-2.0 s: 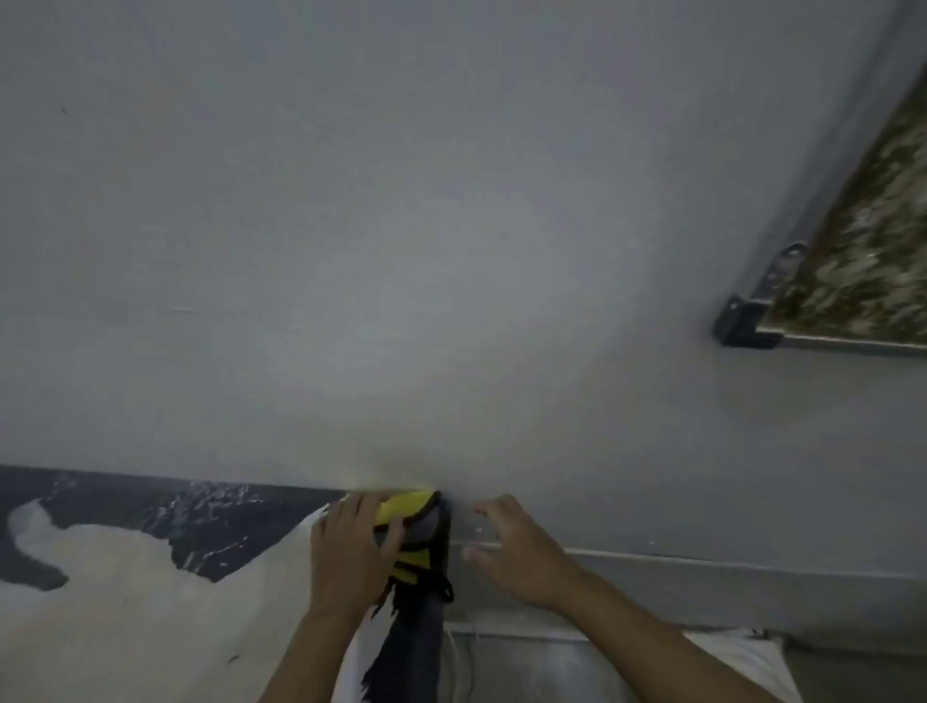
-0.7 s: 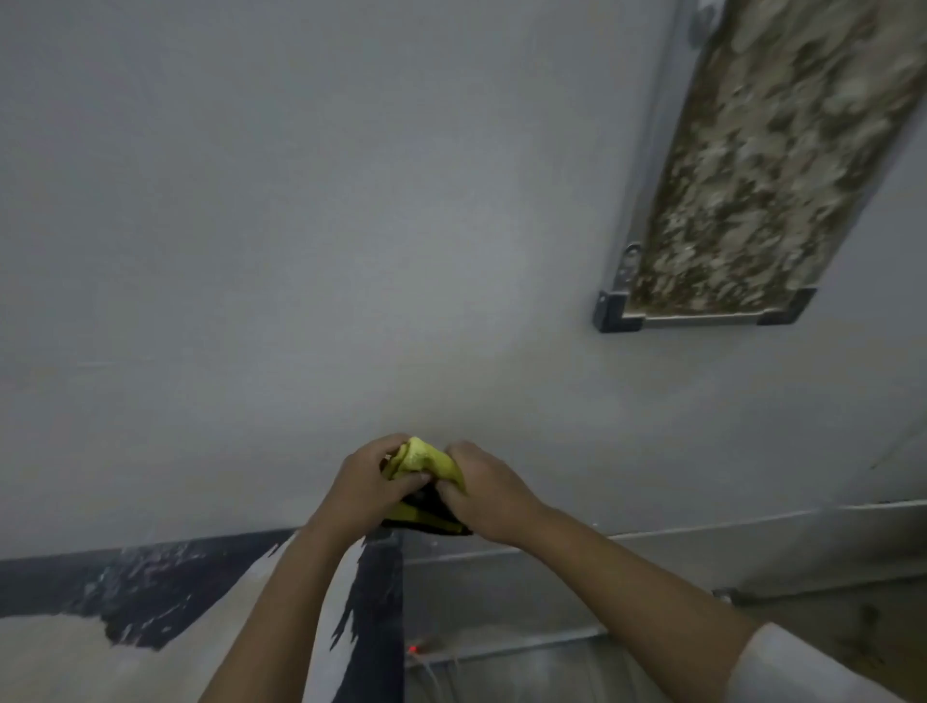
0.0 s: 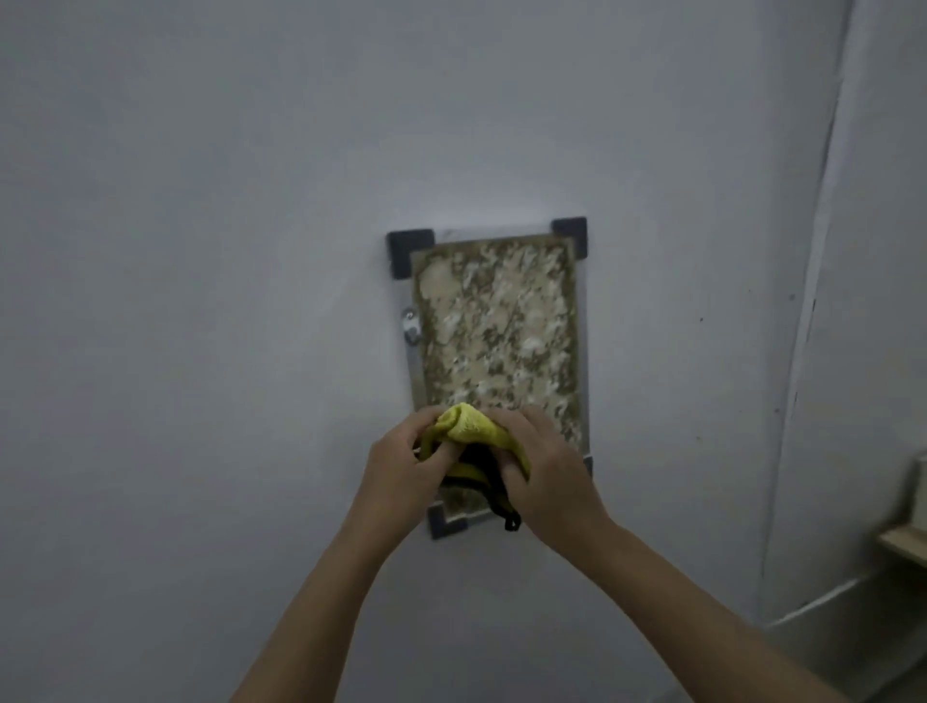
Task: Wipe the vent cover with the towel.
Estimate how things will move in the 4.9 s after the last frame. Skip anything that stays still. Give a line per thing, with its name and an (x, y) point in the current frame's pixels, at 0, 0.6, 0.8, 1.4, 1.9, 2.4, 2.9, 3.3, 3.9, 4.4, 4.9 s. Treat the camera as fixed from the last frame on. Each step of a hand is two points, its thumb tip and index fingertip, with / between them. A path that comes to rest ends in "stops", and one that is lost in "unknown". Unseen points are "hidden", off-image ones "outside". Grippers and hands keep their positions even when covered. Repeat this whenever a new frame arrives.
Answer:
yellow towel with black trim: (471, 449) (562, 347) (583, 319) (566, 266) (563, 266) (561, 261) (550, 259) (545, 258) (524, 266) (509, 277) (497, 278)
left hand: (463, 430)/(473, 411) (534, 319)/(555, 336) (496, 266)/(514, 254) (396, 280)/(374, 234) (395, 281)/(375, 230) (398, 283)/(376, 232) (396, 288)/(373, 240) (396, 291)/(375, 243) (407, 308)/(378, 253) stops
right hand: (500, 441)/(480, 408) (559, 354)/(564, 303) (584, 322)/(588, 283) (575, 275)/(568, 236) (578, 277)/(563, 238) (578, 274)/(563, 233) (566, 270)/(548, 229) (567, 260)/(546, 223) (539, 283)/(524, 243) (529, 288)/(506, 253) (528, 287)/(495, 249)

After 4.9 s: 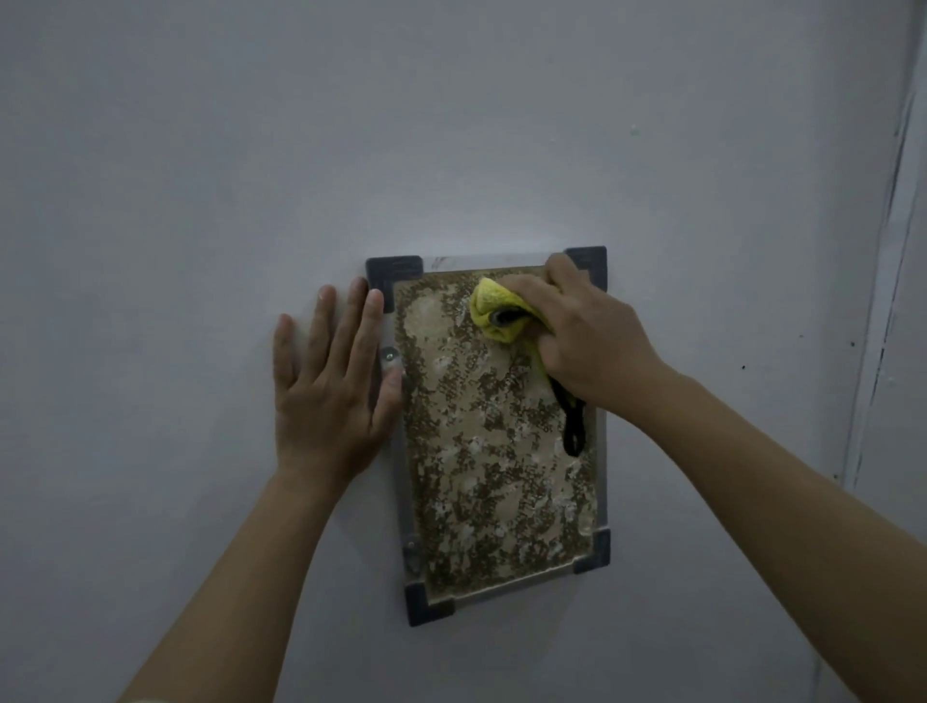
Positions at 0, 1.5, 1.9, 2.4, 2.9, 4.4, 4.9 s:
yellow towel with black trim: (501, 315) (433, 305) (455, 304) (426, 324) (415, 350) (513, 344) (528, 355)
right hand: (539, 327)/(501, 281) (468, 306)/(435, 272) (488, 312)/(455, 273) (452, 325)/(416, 293) (445, 353)/(407, 316) (540, 359)/(511, 313) (546, 373)/(527, 325)

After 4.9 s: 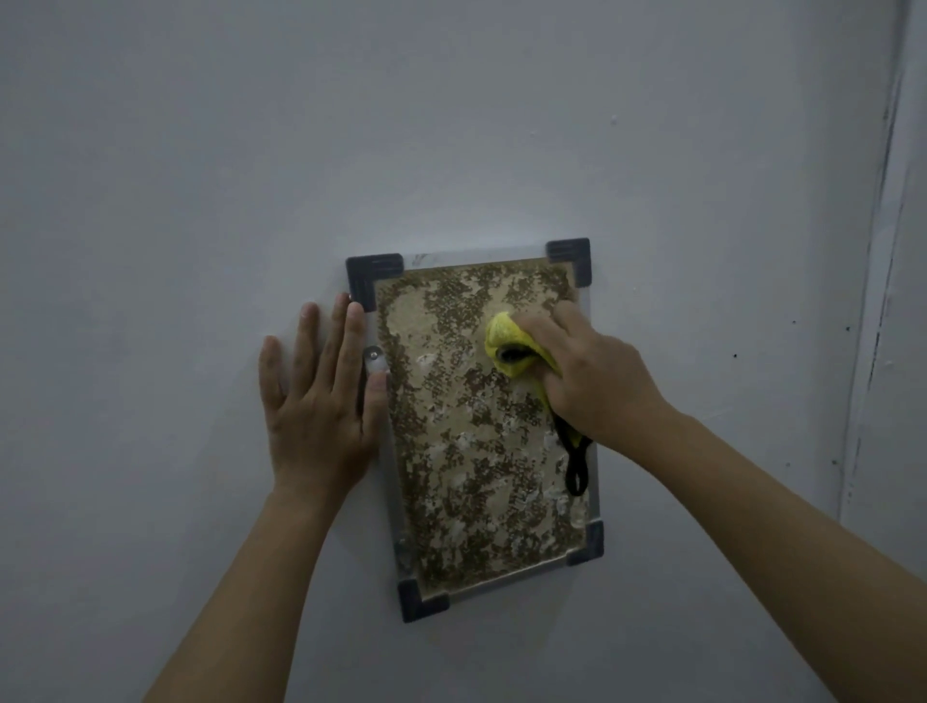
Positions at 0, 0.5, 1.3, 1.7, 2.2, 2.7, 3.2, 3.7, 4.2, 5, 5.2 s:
yellow towel with black trim: (514, 349) (544, 325) (578, 293) (558, 325) (480, 316) (561, 300) (477, 341) (467, 328) (432, 340) (421, 354) (440, 341)
right hand: (533, 367)/(513, 320) (566, 349)/(546, 303) (588, 306)/(580, 268) (570, 344)/(562, 297) (517, 331)/(480, 290) (575, 314)/(565, 271) (505, 358)/(475, 323) (497, 341)/(467, 300) (474, 350)/(433, 310) (455, 347)/(410, 315) (471, 341)/(426, 299)

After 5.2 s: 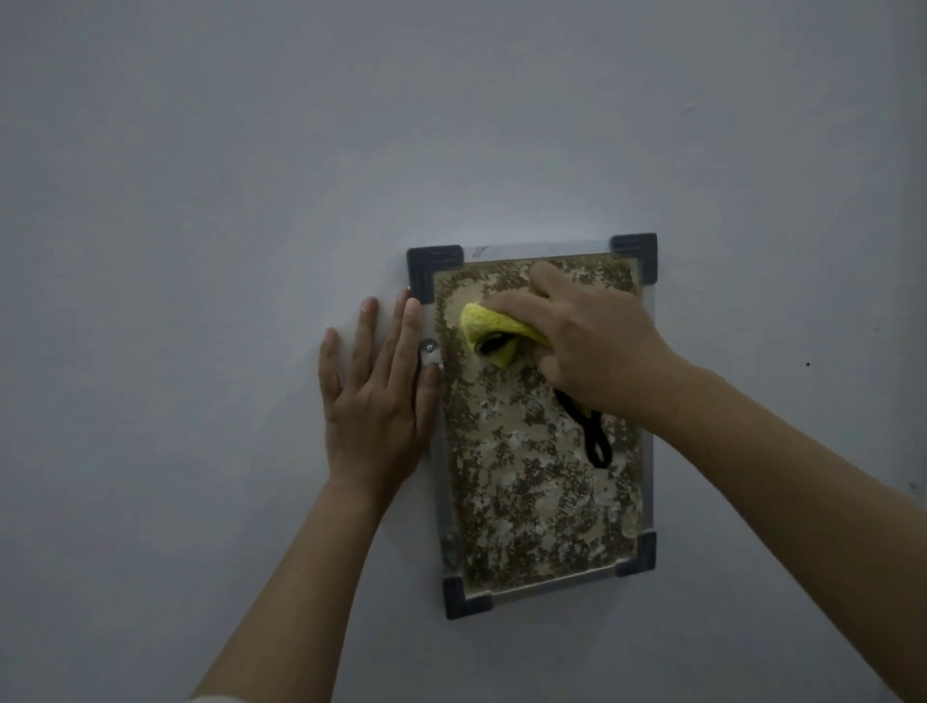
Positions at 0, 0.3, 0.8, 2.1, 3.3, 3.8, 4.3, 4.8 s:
yellow towel with black trim: (495, 336) (468, 359) (457, 341) (460, 440) (464, 378) (476, 381) (475, 380) (470, 389)
left hand: (429, 354)/(402, 302) (426, 357)/(403, 303) (423, 356)/(404, 302) (468, 392)/(442, 364) (496, 392)/(482, 340) (504, 393)/(491, 340) (504, 382)/(494, 339) (503, 401)/(498, 349)
right hand: (528, 337)/(483, 293) (505, 359)/(457, 328) (495, 342)/(459, 301) (601, 387)/(569, 361) (632, 339)/(648, 286) stops

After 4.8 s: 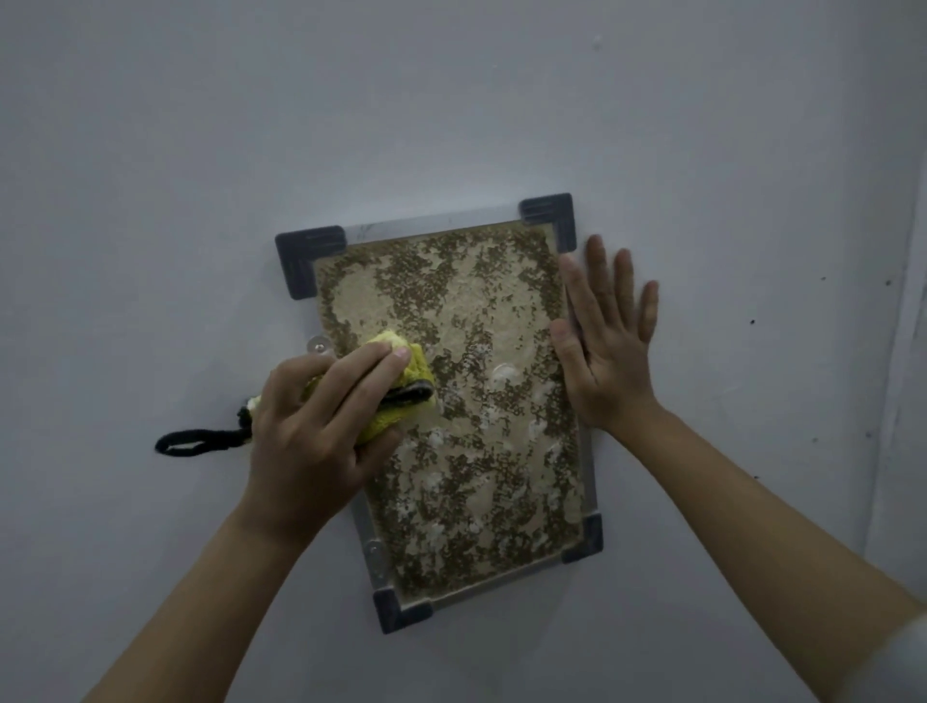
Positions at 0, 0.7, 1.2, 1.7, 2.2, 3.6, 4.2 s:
yellow towel with black trim: (371, 388) (364, 332) (382, 349) (384, 346) (411, 371) (416, 336) (394, 354)
left hand: (411, 398)/(399, 341) (393, 346)/(393, 284) (413, 362)/(422, 300) (410, 348)/(415, 298) (447, 385)/(457, 333) (443, 354)/(435, 289) (428, 369)/(432, 309)

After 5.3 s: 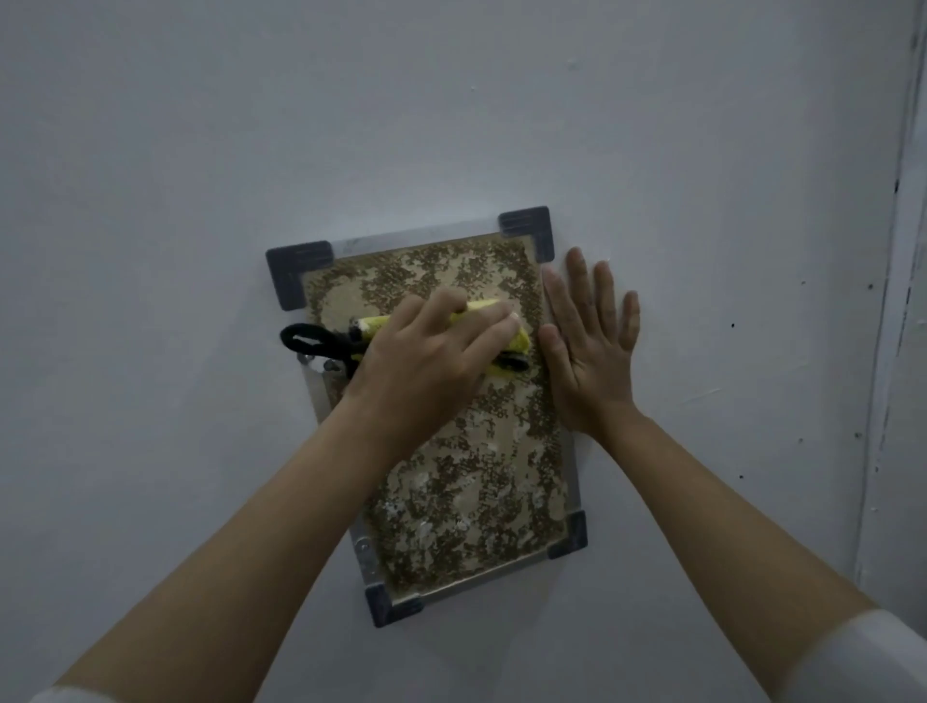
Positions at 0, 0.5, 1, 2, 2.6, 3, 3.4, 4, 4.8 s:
yellow towel with black trim: (463, 336) (462, 325) (470, 346) (401, 344) (332, 407) (338, 446) (329, 398) (334, 403) (396, 424)
left hand: (487, 366)/(505, 318) (491, 342)/(496, 290) (489, 350)/(510, 314) (418, 361)/(434, 303) (349, 417)/(362, 359) (366, 459)/(368, 405) (356, 397)/(346, 348) (364, 408)/(353, 351) (425, 440)/(434, 389)

